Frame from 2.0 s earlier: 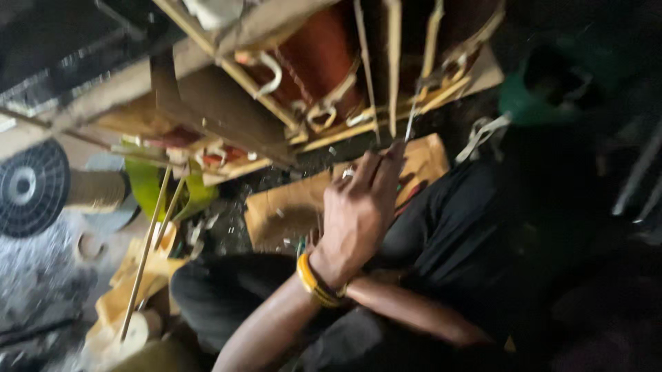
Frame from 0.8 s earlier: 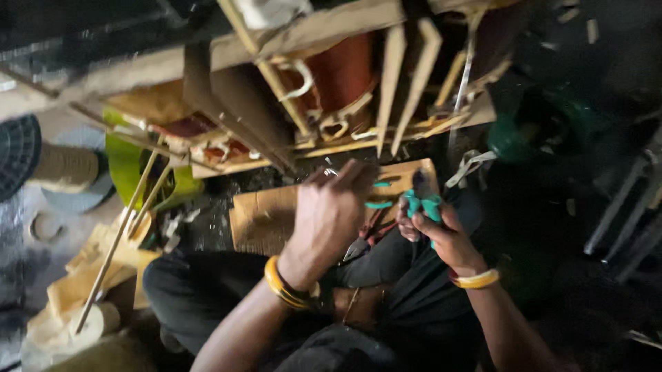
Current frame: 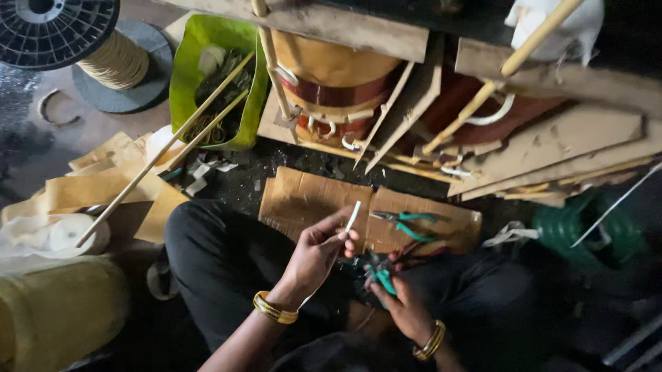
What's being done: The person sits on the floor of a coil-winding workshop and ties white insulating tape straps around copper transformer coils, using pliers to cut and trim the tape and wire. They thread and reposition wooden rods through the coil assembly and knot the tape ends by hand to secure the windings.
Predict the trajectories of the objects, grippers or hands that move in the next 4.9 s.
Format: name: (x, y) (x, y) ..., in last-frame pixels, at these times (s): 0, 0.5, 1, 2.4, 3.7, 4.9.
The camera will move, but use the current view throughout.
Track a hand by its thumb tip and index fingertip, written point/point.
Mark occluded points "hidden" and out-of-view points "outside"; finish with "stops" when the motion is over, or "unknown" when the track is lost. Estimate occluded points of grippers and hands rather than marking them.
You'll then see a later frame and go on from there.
teal-handled cutting pliers: (381, 275) (393, 273) (394, 270) (414, 257) stops
long white insulating sleeve: (319, 281) (324, 284) (355, 282) hidden (392, 279) (392, 279)
thin bare coil wire: (615, 205) (615, 205) (615, 205) (644, 166) (606, 225) (637, 185)
left hand: (345, 235)/(353, 218) (363, 248)/(384, 221) (376, 263)/(398, 236) outside (643, 165)/(652, 168) outside
right hand: (374, 286)/(370, 282) (383, 281)/(377, 274) (382, 282)/(377, 259) outside/(659, 242) (633, 283)/(640, 271) outside

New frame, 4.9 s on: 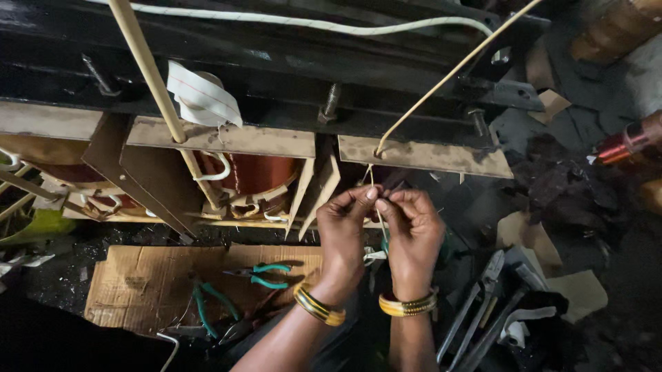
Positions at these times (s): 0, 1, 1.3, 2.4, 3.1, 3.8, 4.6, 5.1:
teal-handled cutting pliers: (210, 313) (210, 313) (210, 313) (210, 313) (210, 313) (230, 287) (311, 227) (310, 225)
short white sleeve piece: (381, 220) (377, 187) (374, 189) (377, 170) (369, 176) stops
thin bare coil wire: (376, 207) (380, 201) (379, 213) (338, 192) stops
left hand: (375, 194)/(378, 189) (383, 227)/(391, 216) (383, 219)/(390, 217) (342, 231)/(338, 207) (211, 274)/(216, 253) (156, 286)/(159, 272) (188, 284)/(188, 271) (185, 288)/(185, 276)
right hand: (380, 201)/(389, 198) (376, 179)/(374, 171) (392, 198)/(381, 181) (375, 185)/(373, 178) (336, 255)/(339, 247) (223, 307)/(221, 309) (289, 242)/(290, 215) (291, 238)/(286, 219)

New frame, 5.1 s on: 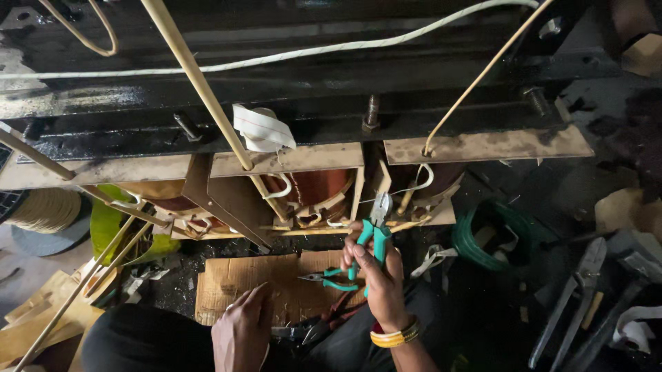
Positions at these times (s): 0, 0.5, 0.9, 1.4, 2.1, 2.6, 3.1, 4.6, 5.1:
teal-handled cutting pliers: (373, 234) (347, 262) (297, 317) stops
thin bare coil wire: (388, 194) (388, 194) (388, 194) (420, 186) (425, 179) stops
left hand: (270, 296)/(269, 286) (284, 289)/(280, 276) (378, 235)/(378, 214) (407, 196)/(406, 180) (409, 191)/(404, 176) (408, 186)/(403, 175) (419, 196)/(413, 177) (408, 185)/(406, 179) (422, 191)/(416, 177)
right hand: (357, 246)/(350, 228) (344, 274)/(335, 260) (423, 231)/(408, 223) (432, 186)/(426, 175) (430, 186)/(426, 174) (425, 186)/(425, 177) (427, 187)/(427, 178) (429, 184)/(429, 175) (433, 184)/(432, 172)

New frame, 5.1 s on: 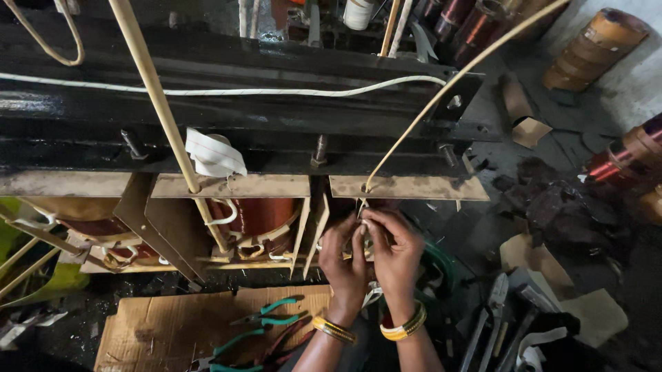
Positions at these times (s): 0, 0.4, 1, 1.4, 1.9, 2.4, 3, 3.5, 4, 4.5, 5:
left hand: (358, 228)/(353, 215) (358, 225)/(356, 217) (350, 227)/(352, 220) (349, 217)/(348, 214) (358, 226)/(356, 215) (356, 227)/(352, 220) (348, 218)/(347, 217) (354, 233)/(348, 214) (358, 225)/(358, 217) (359, 229)/(355, 220) (348, 220)/(349, 218)
right hand: (368, 223)/(367, 211) (368, 217)/(367, 211) (369, 225)/(365, 212) (366, 224)/(366, 216) (372, 221)/(374, 207) (352, 232)/(357, 227) (362, 221)/(364, 213) (365, 223)/(362, 212) (367, 225)/(369, 218) (365, 236)/(365, 228) (362, 221)/(365, 209)

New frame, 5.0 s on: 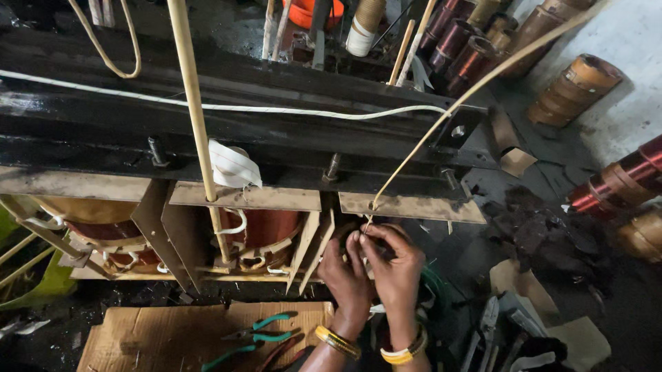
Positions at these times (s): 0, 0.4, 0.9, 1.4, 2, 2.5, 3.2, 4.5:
teal-handled needle-nose pliers: (261, 331) (261, 331) (261, 331) (261, 331) (261, 331) (282, 337) (385, 275) (355, 274)
short white sleeve piece: (369, 221) (369, 222) (369, 227) (372, 227) (370, 230) (368, 232) (370, 239) hidden
left hand: (352, 237)/(352, 236) (358, 245)/(355, 227) (357, 240)/(351, 234) (366, 242)/(358, 236) (385, 234)/(377, 238) (357, 248)/(351, 243) (358, 255)/(361, 248) (362, 251)/(356, 247)
right hand: (365, 239)/(369, 228) (369, 239)/(369, 226) (391, 312)/(392, 300) (371, 368)/(369, 350) (286, 363)/(284, 350) (304, 349)/(301, 349) (393, 284)/(376, 298) (356, 275)/(338, 265)

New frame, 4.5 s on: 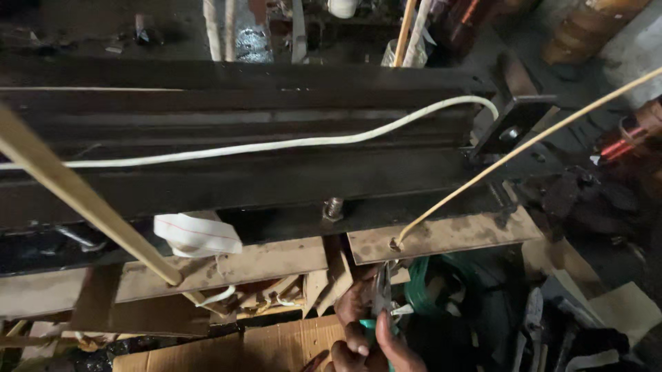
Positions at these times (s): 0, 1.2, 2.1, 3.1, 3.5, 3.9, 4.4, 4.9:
teal-handled needle-nose pliers: (381, 310) outside outside outside outside hidden hidden hidden
long tan paper-covered lead wire: (517, 151) (517, 151) (517, 151) (517, 151) (517, 151) (517, 151) (418, 78) (514, 7)
left hand: (384, 271)/(375, 265) (413, 313)/(376, 277) outside outside outside outside unknown
right hand: (383, 313)/(358, 299) outside outside outside outside outside outside unknown

